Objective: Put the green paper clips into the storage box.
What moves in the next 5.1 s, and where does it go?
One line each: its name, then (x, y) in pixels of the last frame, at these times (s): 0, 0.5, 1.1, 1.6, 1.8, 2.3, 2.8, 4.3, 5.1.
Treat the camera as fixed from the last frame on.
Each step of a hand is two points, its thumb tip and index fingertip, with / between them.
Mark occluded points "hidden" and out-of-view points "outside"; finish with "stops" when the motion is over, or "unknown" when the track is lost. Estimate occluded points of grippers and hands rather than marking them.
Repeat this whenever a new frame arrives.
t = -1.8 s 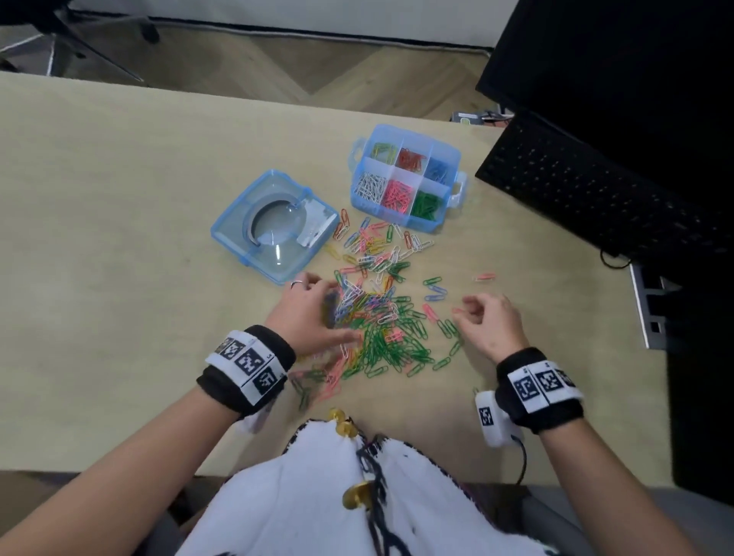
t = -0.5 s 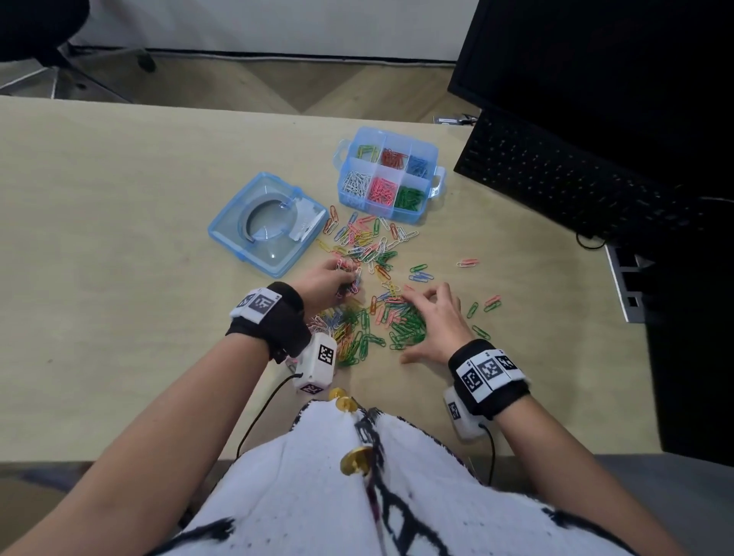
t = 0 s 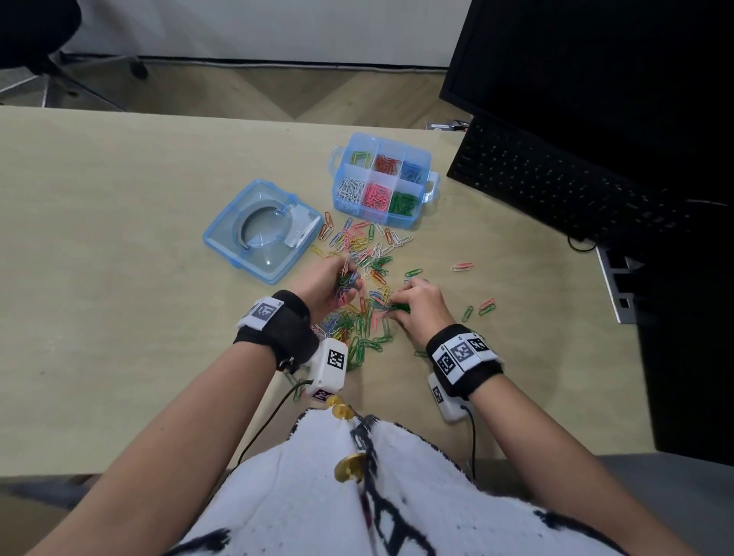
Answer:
bunch of green paper clips: (399, 307) (396, 270) (382, 254) (383, 256) (380, 255) (386, 249) (387, 247) (385, 242) (393, 230)
bunch of mixed-color paper clips: (346, 282) (348, 266) hidden hidden hidden (333, 241) hidden hidden hidden
left hand: (347, 256)/(354, 268) (350, 247)/(364, 248) (352, 200)/(358, 225) (379, 244)/(377, 243) (378, 243)/(370, 246) (345, 227)/(341, 229) (351, 222)/(371, 223) (341, 221)/(339, 223) (375, 214)/(384, 218)
right hand: (388, 312)/(388, 296) (389, 253)/(385, 254) (389, 225)/(363, 243) (388, 219)/(367, 248) (384, 221)/(367, 247) (389, 220)/(365, 243) (395, 219)/(369, 237) (389, 219)/(363, 235) (398, 212)/(379, 212)

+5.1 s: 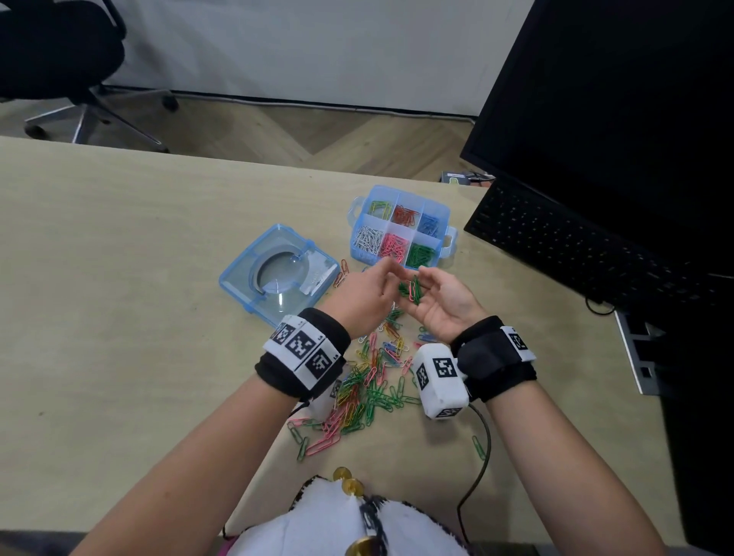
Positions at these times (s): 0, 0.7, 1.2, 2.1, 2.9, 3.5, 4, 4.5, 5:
bunch of green paper clips: (412, 290) (414, 282) (435, 254) hidden hidden hidden hidden hidden hidden
left hand: (395, 272)/(403, 276) (410, 281)/(402, 271) (343, 252)/(338, 252) (367, 259)/(388, 266) (366, 260)/(390, 269) (363, 256)/(395, 267) (364, 256)/(394, 265) (362, 252)/(388, 253) (376, 257)/(392, 250)
right hand: (417, 269)/(399, 270) (413, 263)/(400, 264) (431, 249)/(423, 248) (375, 270)/(366, 258) (373, 268)/(371, 270) (419, 225)/(424, 243) (410, 244)/(403, 233) (386, 258)/(391, 267) (378, 265)/(390, 262)

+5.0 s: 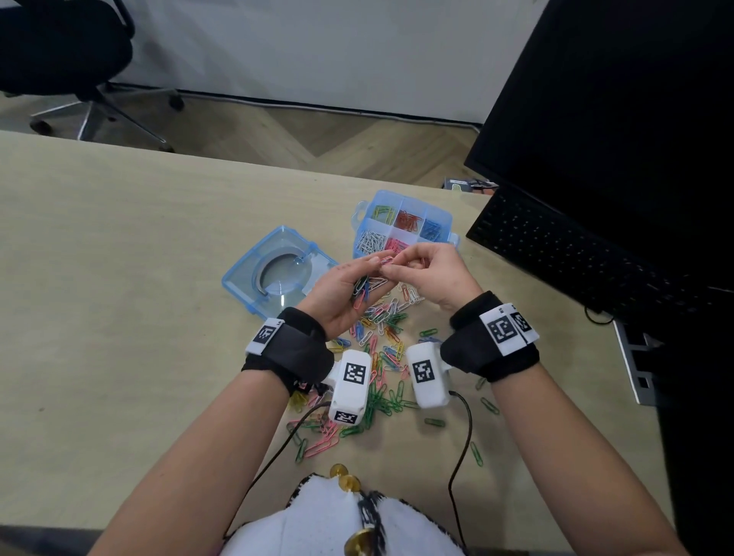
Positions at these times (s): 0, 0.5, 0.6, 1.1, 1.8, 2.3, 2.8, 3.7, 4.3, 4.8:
small bunch of pink paper clips: hidden (387, 269) (387, 267) (442, 245) (424, 248) (414, 251) hidden hidden hidden hidden
left hand: (379, 262)/(395, 255) (381, 270)/(399, 259) (381, 270)/(397, 259) (370, 270)/(387, 260) (380, 284)/(395, 273) (361, 275)/(379, 266) (361, 266)/(385, 267) (374, 272)/(392, 264) (377, 262)/(397, 265) (373, 268)/(390, 273)
right hand: (381, 270)/(393, 267) (391, 270)/(393, 262) (391, 268)/(394, 263) (432, 235)/(432, 249) (378, 278)/(382, 277) (412, 240)/(405, 243) (383, 270)/(379, 266) (393, 271)/(398, 271) (387, 266)/(388, 249) (378, 298)/(374, 283)

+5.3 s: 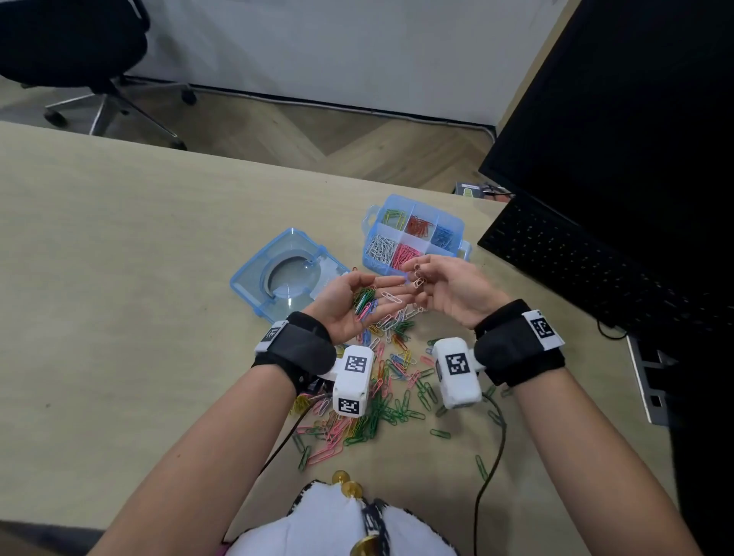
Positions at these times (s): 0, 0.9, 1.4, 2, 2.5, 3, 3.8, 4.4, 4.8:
small bunch of white paper clips: (417, 280) (379, 250) hidden hidden hidden hidden hidden hidden hidden
left hand: (376, 281)/(406, 284) (353, 288)/(376, 285) (373, 290)/(393, 278) (377, 291)/(388, 277) (380, 282)/(389, 272) (378, 279)/(389, 268) (357, 265)/(396, 274) (367, 271)/(384, 275) (368, 272)/(391, 272)
right hand: (419, 269)/(405, 269) (374, 256)/(374, 240) (385, 289)/(379, 277) (403, 283)/(402, 275) (393, 292)/(389, 284) (412, 275)/(405, 278) (372, 290)/(366, 282) (368, 288)/(371, 286) (430, 239)/(433, 260)

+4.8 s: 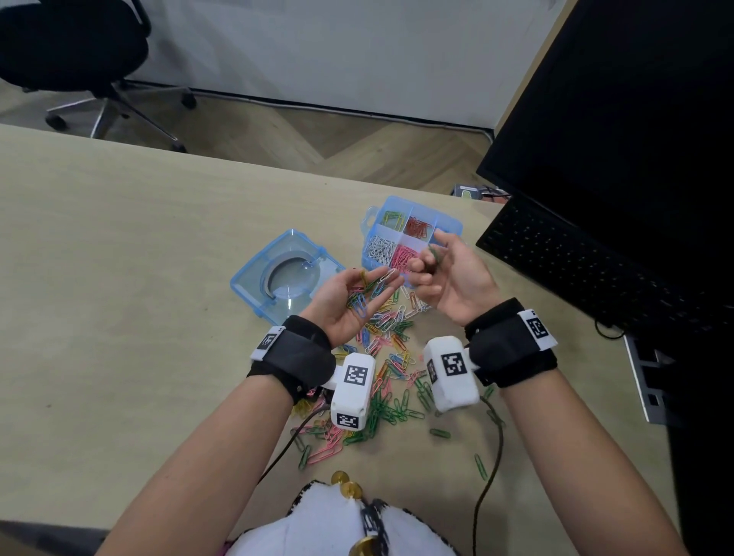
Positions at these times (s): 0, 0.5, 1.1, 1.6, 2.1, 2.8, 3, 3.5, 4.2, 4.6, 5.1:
tangled yellow and green paper clips: hidden hidden hidden hidden hidden hidden (415, 263) (405, 221) (396, 222) (390, 219) (381, 216)
left hand: (368, 272)/(390, 271) (368, 276)/(394, 276) (375, 267)/(404, 279) (386, 282)/(405, 279) (392, 294)/(404, 286) (383, 299)/(398, 288) (373, 290)/(386, 281) (360, 272)/(373, 265) (402, 223)/(386, 240) (386, 220)/(378, 230) (370, 213)/(359, 223)
right hand: (429, 239)/(431, 259) (462, 249)/(449, 254) (407, 280)/(396, 271) (418, 263)/(414, 264) (400, 252)/(397, 264) (376, 279)/(376, 276) (416, 251)/(413, 249) (406, 212)/(394, 212) (400, 224)/(404, 214) (400, 217)/(403, 210) (384, 229)/(394, 219)

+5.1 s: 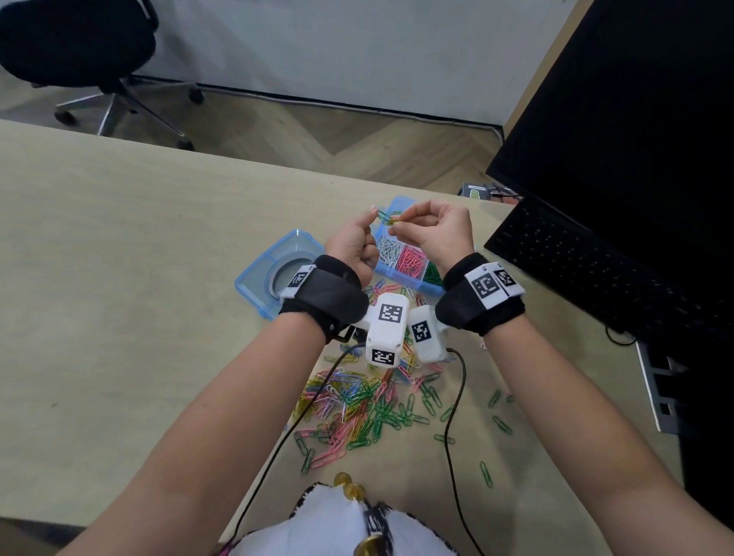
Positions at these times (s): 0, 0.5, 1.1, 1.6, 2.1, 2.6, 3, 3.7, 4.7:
tangled yellow and green paper clips: (388, 218) (393, 209) (380, 228) (385, 231) (385, 229) (368, 222) (384, 224) (410, 234) (395, 242)
left hand: (376, 215)/(366, 226) (376, 209)/(377, 212) (377, 229)/(381, 235) (382, 231)/(387, 240) (381, 230)/(385, 242) (366, 216)/(367, 224) (382, 223)/(379, 233) (408, 239)/(409, 248) (398, 246)/(382, 270)
right hand: (390, 231)/(401, 222) (397, 221)/(406, 213) (391, 238)/(390, 230) (389, 239)/(388, 223) (393, 226)/(389, 213) (381, 237)/(384, 224) (386, 232)/(392, 241) (423, 222)/(420, 244) (400, 237)/(405, 244)

